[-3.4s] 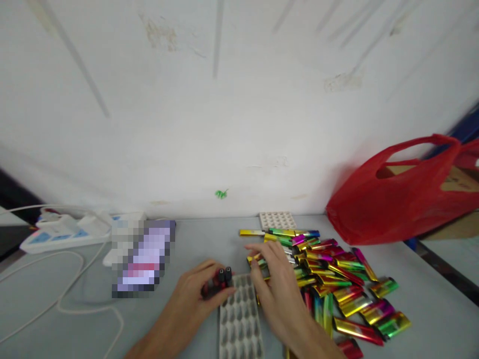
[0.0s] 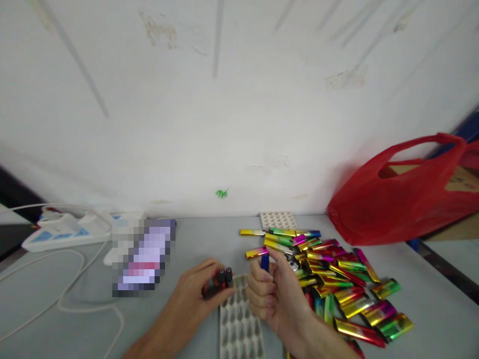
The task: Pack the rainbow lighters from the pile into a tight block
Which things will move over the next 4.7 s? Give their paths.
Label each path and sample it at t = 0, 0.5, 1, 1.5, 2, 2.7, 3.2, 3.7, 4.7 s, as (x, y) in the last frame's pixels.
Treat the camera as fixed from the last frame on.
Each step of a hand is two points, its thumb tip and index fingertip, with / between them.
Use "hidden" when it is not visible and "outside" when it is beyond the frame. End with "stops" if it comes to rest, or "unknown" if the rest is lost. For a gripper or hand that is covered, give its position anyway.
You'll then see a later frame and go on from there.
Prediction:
blue and gold lighter: (265, 264) (263, 265) (264, 265) (252, 260) (235, 273) stops
magenta and gold lighter: (257, 253) (257, 253) (257, 253) (257, 253) (257, 253) (247, 257) (248, 266) (255, 264) hidden
right hand: (266, 249)/(272, 282) (263, 252)/(268, 283) (264, 252)/(266, 282) (256, 252)/(243, 249) (233, 277)/(228, 270) (256, 265)/(242, 257) (253, 270)/(245, 263) (251, 260)/(242, 258) unknown

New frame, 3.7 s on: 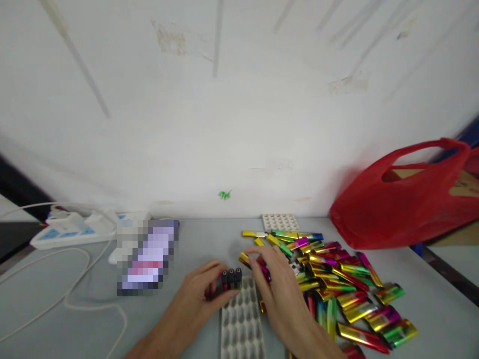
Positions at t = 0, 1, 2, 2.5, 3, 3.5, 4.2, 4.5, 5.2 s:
magenta and gold lighter: (258, 266) hidden (271, 266) (269, 261) (264, 264) (274, 266) (269, 268) (267, 269) (264, 268)

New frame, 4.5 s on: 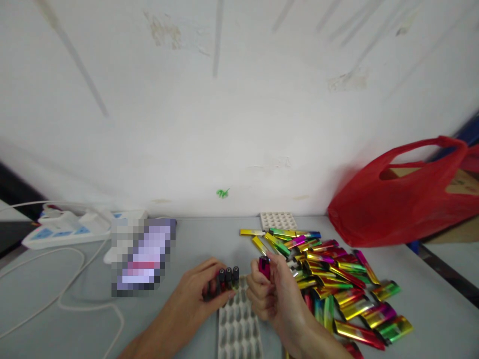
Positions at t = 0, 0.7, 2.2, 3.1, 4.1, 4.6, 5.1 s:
magenta and gold lighter: (264, 267) (261, 266) (242, 275) stops
green and gold lighter: (278, 243) (278, 243) (273, 241) (270, 242) (268, 255) (268, 258) (273, 265)
left hand: (233, 289)/(230, 290) (234, 291)/(230, 289) (234, 290)/(230, 291) (234, 291)/(235, 283) (235, 291)/(233, 284) (235, 292)/(235, 282) (237, 291)/(237, 277)
right hand: (262, 251)/(266, 284) (265, 245)/(251, 263) (280, 249)/(273, 242) (262, 240)/(262, 238) (268, 238)/(262, 262) (270, 239)/(258, 262) (271, 248)/(275, 280)

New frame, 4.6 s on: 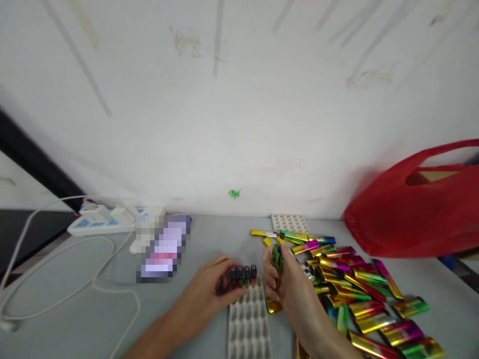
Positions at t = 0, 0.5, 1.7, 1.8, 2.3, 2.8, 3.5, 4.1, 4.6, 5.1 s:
green and gold lighter: (278, 259) (282, 266) (270, 267) (271, 265) (260, 268) (257, 283) (260, 268) (260, 274) stops
right hand: (280, 241)/(268, 262) (281, 249)/(285, 282) (276, 245)/(263, 272) (275, 247)/(260, 267) (261, 254)/(255, 259) (254, 264)/(250, 268) (260, 256)/(255, 251) (275, 258)/(263, 250) (274, 255)/(273, 234) (279, 259)/(272, 239)

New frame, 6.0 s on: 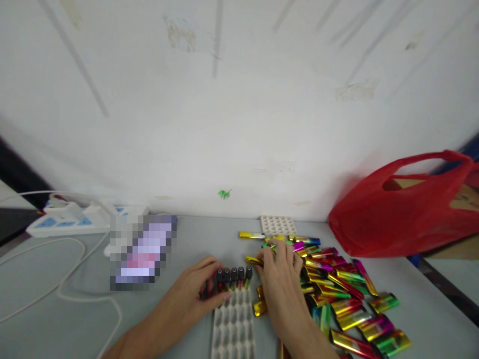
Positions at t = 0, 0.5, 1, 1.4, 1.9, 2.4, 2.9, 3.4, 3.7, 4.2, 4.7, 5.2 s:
dark silver and gold lighter: (255, 260) (259, 255) (275, 254) (270, 260) (276, 254) (279, 254) (277, 257) (278, 257) (275, 261) (262, 272) (225, 292) (224, 292)
white slotted plastic tray: (234, 323) (234, 323) (234, 323) (234, 323) (234, 323) (234, 325) (234, 324) (236, 313) (236, 309) (236, 309) (234, 314) (233, 314)
left hand: (229, 293)/(228, 287) (229, 293)/(227, 288) (229, 292)/(227, 287) (230, 293)/(227, 289) (233, 301)/(233, 277) outside/(233, 259) outside/(224, 259) outside/(222, 252) outside/(223, 248) outside/(224, 250) (228, 358)/(224, 248) (227, 347)/(223, 248)
right hand: (266, 263)/(259, 260) (254, 253)/(252, 254) (277, 237)/(264, 251) (272, 238)/(266, 251) (276, 241)/(272, 265) (277, 245)/(279, 271) (275, 248)/(279, 276) (275, 244)/(277, 274) (274, 245)/(274, 278) (268, 253)/(251, 273) (219, 304)/(216, 289) (218, 304)/(217, 287)

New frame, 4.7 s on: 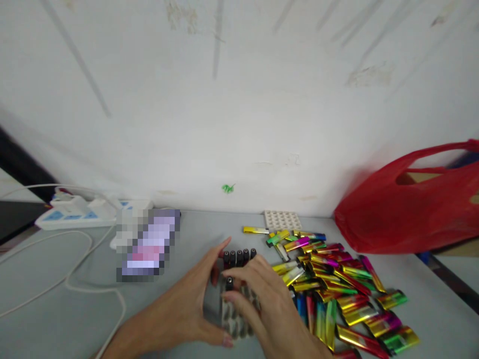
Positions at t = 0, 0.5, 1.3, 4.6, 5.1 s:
dark silver and gold lighter: (229, 285) (228, 285) (225, 275) stops
green and gold lighter: (278, 238) (278, 238) (274, 240) (270, 267) (232, 279)
left hand: (233, 350)/(228, 242) (232, 339)/(227, 243) (229, 308)/(226, 242) (229, 296)/(228, 243) (232, 294)/(230, 244)
right hand: (224, 297)/(220, 283) (223, 298)/(222, 281) (281, 254)/(271, 232) (276, 246)/(262, 262) (233, 289)/(231, 275)

